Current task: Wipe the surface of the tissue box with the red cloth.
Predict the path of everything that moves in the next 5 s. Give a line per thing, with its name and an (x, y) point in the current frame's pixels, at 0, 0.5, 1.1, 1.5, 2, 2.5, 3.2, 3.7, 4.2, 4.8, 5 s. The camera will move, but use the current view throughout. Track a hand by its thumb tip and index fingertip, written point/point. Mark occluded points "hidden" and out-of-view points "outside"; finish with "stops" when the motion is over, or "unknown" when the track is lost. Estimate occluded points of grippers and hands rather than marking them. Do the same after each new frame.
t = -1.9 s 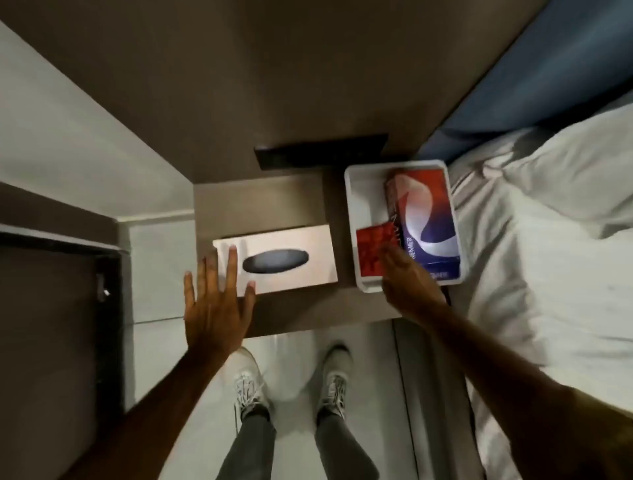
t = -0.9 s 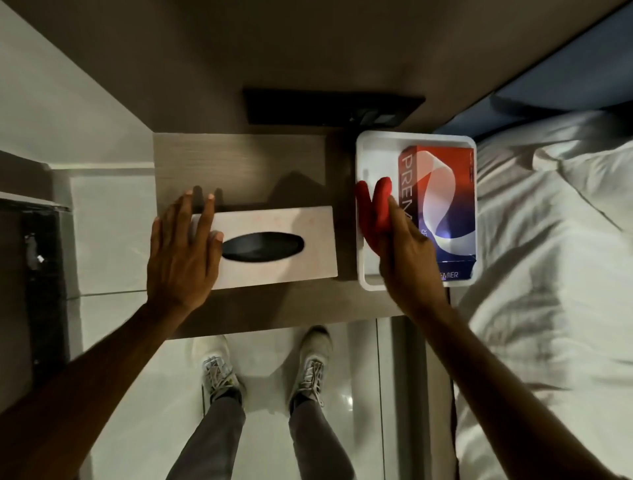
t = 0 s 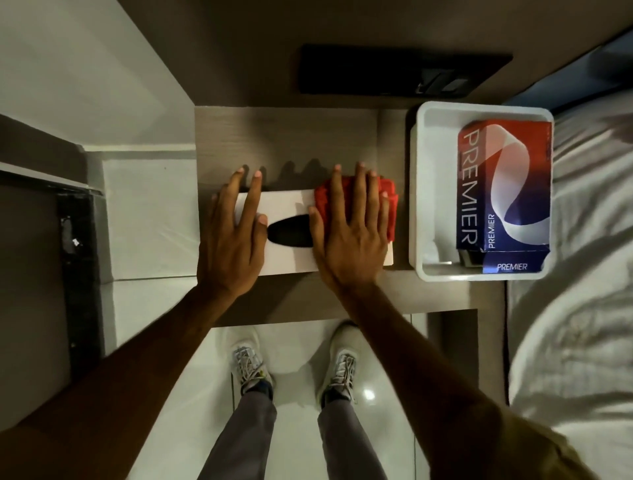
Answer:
red cloth: (356, 209) (329, 195) (343, 194) (357, 208) (360, 252) (350, 256) (317, 253) (348, 238) (359, 241) (331, 217) (316, 201)
right hand: (315, 209)/(342, 172) (310, 203)/(327, 165) (300, 185)/(329, 166) (344, 212)/(352, 183) (341, 260)/(351, 229) (321, 262)/(348, 233) (304, 280)/(312, 240) (318, 218)/(349, 196) (333, 246)/(362, 215) (297, 202)/(333, 176) (284, 216)/(303, 175)

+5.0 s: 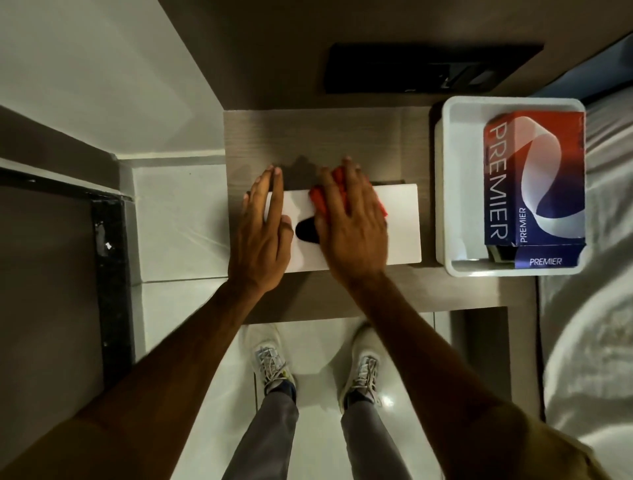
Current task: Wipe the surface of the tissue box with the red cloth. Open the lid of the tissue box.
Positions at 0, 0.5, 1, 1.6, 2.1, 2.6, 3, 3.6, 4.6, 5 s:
red cloth: (346, 197) (373, 191) (387, 235) (404, 228) (474, 221) (470, 233) (481, 232) stops
white tissue box lid with oval slot: (339, 227) (339, 227) (339, 227) (339, 227) (339, 227) (339, 227) (336, 228) (339, 226) (341, 305) (336, 300)
left hand: (283, 214)/(276, 176) (283, 214)/(278, 176) (283, 214)/(279, 175) (286, 216)/(275, 174) (316, 231)/(288, 188) (316, 232)/(289, 186) (301, 227)/(258, 229) (309, 221)/(265, 212) (310, 307)/(277, 296) (305, 298)/(265, 288)
right hand: (314, 213)/(332, 171) (355, 194)/(372, 168) (359, 271)/(406, 219) (426, 250)/(427, 217) (483, 253)/(473, 220) (465, 251)/(461, 234) (376, 226)/(413, 218) (376, 218)/(416, 212) (379, 298)/(412, 280) (378, 292)/(413, 275)

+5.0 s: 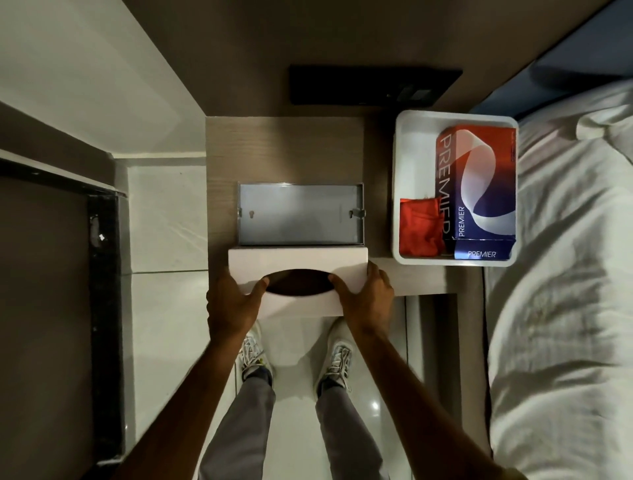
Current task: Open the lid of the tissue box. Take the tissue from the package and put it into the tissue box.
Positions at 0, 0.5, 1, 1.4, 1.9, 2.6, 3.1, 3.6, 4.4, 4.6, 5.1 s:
white tissue box lid with oval slot: (298, 282) (299, 269) stops
red and blue Premier tissue package: (478, 192) (478, 192) (478, 192) (487, 182) (505, 177) (509, 182) (507, 180) (496, 182) (476, 180) stops
stack of white tissues: hidden hidden hidden hidden hidden (557, 196) (524, 198) (548, 218) (423, 239) (357, 235) (302, 207)
left hand: (268, 278)/(236, 270) (272, 267)/(241, 266) (302, 266)/(293, 241) (457, 248)/(462, 224) (526, 207)/(510, 171) (525, 193)/(543, 162) (529, 194)/(538, 164) (505, 209)/(502, 180) (346, 229)/(379, 235) (269, 203)/(306, 217) (261, 207)/(258, 200)
right hand: (331, 274)/(365, 262) (333, 260)/(367, 252) (446, 248)/(492, 218) (489, 239)/(495, 228) (556, 198)/(560, 182) (588, 205)/(583, 193) (502, 239)/(521, 181) (564, 244)/(551, 218) (504, 232)/(483, 204) (411, 236)/(408, 214) (337, 202)/(347, 196)

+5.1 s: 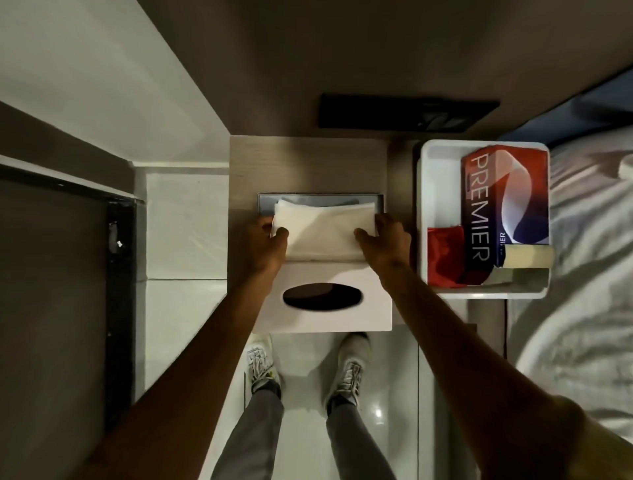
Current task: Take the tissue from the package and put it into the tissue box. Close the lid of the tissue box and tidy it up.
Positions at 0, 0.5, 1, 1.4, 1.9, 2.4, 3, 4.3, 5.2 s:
white tissue box lid with oval slot: (322, 297) (322, 297) (317, 300) (319, 227) stops
stack of white tissues: (324, 232) (318, 224) (318, 225) (318, 225) (318, 225) (318, 225) (318, 225) (318, 225) (306, 225)
left hand: (283, 231)/(280, 222) (274, 225)/(264, 214) (290, 295)/(257, 285) (281, 222)/(243, 210) (285, 221)/(254, 217) (287, 221)/(252, 213) (290, 216)/(255, 212) (285, 219)/(254, 219) (285, 219)/(251, 210)
right hand: (359, 228)/(370, 220) (357, 217)/(373, 208) (349, 299)/(383, 287) (357, 224)/(406, 219) (357, 217)/(401, 207) (354, 220)/(388, 213) (357, 219)/(390, 214) (326, 217)/(326, 192) (311, 218)/(317, 213)

